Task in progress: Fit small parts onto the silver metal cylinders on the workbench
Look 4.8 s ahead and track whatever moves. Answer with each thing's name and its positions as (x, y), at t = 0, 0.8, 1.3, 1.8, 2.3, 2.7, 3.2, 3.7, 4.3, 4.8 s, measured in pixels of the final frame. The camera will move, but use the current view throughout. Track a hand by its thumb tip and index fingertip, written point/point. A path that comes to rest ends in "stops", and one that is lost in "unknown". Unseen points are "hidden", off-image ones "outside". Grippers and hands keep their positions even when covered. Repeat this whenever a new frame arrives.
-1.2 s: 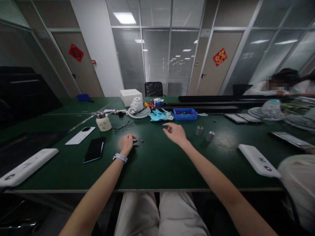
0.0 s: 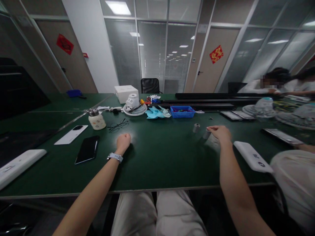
silver metal cylinder: (196, 128) (197, 126) (162, 132) (148, 139) (152, 138) (155, 137) (167, 135) (167, 135) (166, 133) (165, 132)
small dark metal part: hidden hidden hidden (148, 135) (143, 138) (140, 140) stops
left hand: (128, 135)/(131, 141) (128, 135)/(131, 141) (135, 134)/(138, 135) (147, 136)/(144, 128) (141, 139)/(138, 132) (133, 132)/(135, 138) (131, 133)/(134, 137) stops
right hand: (208, 128)/(210, 129) (193, 128)/(197, 123) (161, 134)/(162, 128) (144, 144)/(146, 135) (149, 143)/(150, 137) (150, 141)/(154, 137) (164, 131)/(160, 130) (165, 127)/(161, 131) (164, 127)/(161, 131) (165, 125)/(158, 130)

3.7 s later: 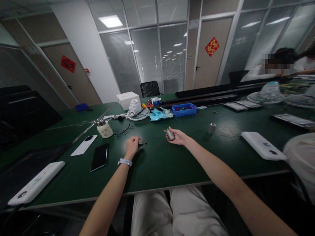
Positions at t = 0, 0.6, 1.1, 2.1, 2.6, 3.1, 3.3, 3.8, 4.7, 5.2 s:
silver metal cylinder: (170, 134) (170, 133) (168, 132) (165, 132) (167, 125) (164, 128) (164, 129) (162, 129) (163, 128) (168, 124)
right hand: (168, 128)/(165, 131) (167, 127)/(165, 131) (168, 125)/(161, 131) (163, 135)/(161, 130) (167, 124)/(168, 124) (164, 131)/(167, 129) (164, 132)/(165, 133) (162, 135)/(163, 133) (163, 133)/(166, 128) (171, 121)/(171, 122)

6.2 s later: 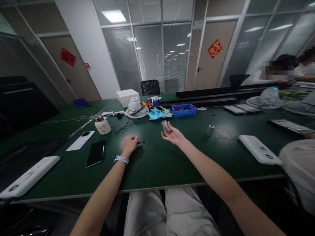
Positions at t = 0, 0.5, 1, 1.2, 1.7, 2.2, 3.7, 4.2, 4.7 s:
silver metal cylinder: (166, 126) (167, 123) (162, 129) (163, 132) (177, 121) (207, 119) hidden (203, 126) (203, 126)
small dark metal part: (144, 141) (144, 141) (144, 141) (144, 141) (144, 141) (144, 141) (182, 117) (204, 121) (203, 122)
right hand: (168, 124)/(167, 123) (170, 121)/(166, 124) (160, 130)/(161, 127) (162, 134)/(164, 131) (175, 122)/(178, 120) (204, 118)/(211, 119) (184, 119)/(184, 118) (205, 121)/(205, 120) (204, 123)/(204, 122)

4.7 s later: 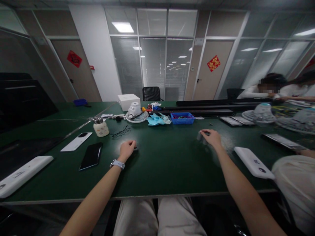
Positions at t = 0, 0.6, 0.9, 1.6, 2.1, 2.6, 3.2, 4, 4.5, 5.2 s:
silver metal cylinder: (206, 141) (206, 141) (206, 141) (206, 141) (151, 142) (149, 145) (155, 145) (163, 140) (172, 141) (212, 140)
small dark metal part: hidden hidden hidden hidden (151, 140) (145, 137) (143, 148) stops
left hand: (135, 141)/(135, 147) (136, 141)/(136, 147) (135, 141)/(136, 147) (137, 140)/(137, 147) (150, 143)/(150, 138) (145, 139)/(146, 139) (138, 139)/(139, 143) (133, 140)/(134, 146) (135, 139)/(136, 146) (136, 140)/(137, 146)
right hand: (201, 132)/(201, 132) (202, 131)/(202, 132) (202, 132)/(202, 131) (205, 141)/(207, 136) (150, 147)/(152, 141) (148, 150)/(150, 143) (151, 151)/(156, 143) (162, 139)/(161, 138) (171, 134)/(169, 135) (204, 135)/(209, 138)

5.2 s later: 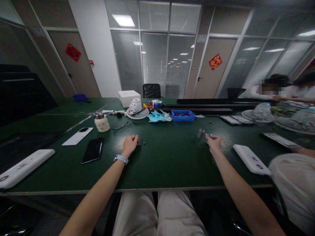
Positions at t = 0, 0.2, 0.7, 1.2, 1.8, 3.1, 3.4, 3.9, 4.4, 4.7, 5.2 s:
silver metal cylinder: (201, 133) (201, 133) (201, 133) (201, 133) (201, 133) (155, 141) (155, 144) (159, 142) (162, 142) (171, 138) (186, 128)
small dark metal part: (144, 143) (144, 143) (142, 143) (199, 124) (210, 135) hidden hidden hidden hidden hidden hidden
small dark metal part: hidden hidden hidden hidden hidden hidden (154, 139) (149, 141) (144, 142) stops
left hand: (138, 136)/(138, 142) (138, 136)/(138, 142) (137, 136)/(138, 142) (138, 136)/(138, 142) (137, 136)/(138, 142) (151, 139)/(151, 132) (153, 139)/(152, 131) (145, 142)/(144, 135) (140, 135)/(140, 134) stops
right hand: (204, 132)/(209, 135) (202, 132)/(214, 131) (141, 145)/(143, 142) (199, 126)/(198, 126) (211, 135)/(211, 135) (153, 145)/(153, 132) (151, 148)/(152, 137) (156, 149)/(156, 137) (157, 142)/(161, 138) (169, 133)/(166, 134) (185, 121)/(182, 125)

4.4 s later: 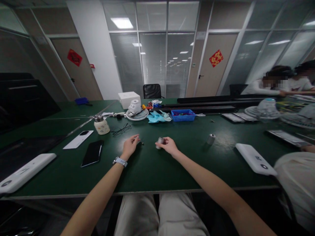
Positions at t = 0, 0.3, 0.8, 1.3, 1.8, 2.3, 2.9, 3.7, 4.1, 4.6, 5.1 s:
silver metal cylinder: (211, 139) (211, 139) (211, 139) (211, 139) (211, 139) (211, 139) (211, 139) (211, 139) (211, 139) (211, 139) (150, 141)
silver metal cylinder: (160, 143) (169, 139) (184, 128) (198, 130) stops
left hand: (139, 137)/(139, 135) (139, 137)/(140, 136) (139, 138)/(140, 137) (140, 139)/(141, 138) (136, 138)/(138, 136) (136, 139)/(139, 137) (136, 140)/(139, 138) (136, 140)/(139, 138) (136, 140)/(139, 138) (137, 139)/(140, 138) (147, 139)/(149, 136)
right hand: (156, 143)/(161, 139) (168, 133)/(164, 135) (184, 121)/(180, 125) (194, 129)/(197, 126) (170, 133)/(170, 127) (141, 153)/(141, 144) (181, 129)/(181, 124) (199, 131)/(199, 128) (206, 133)/(212, 124) (206, 140)/(208, 136) (150, 146)/(151, 139)

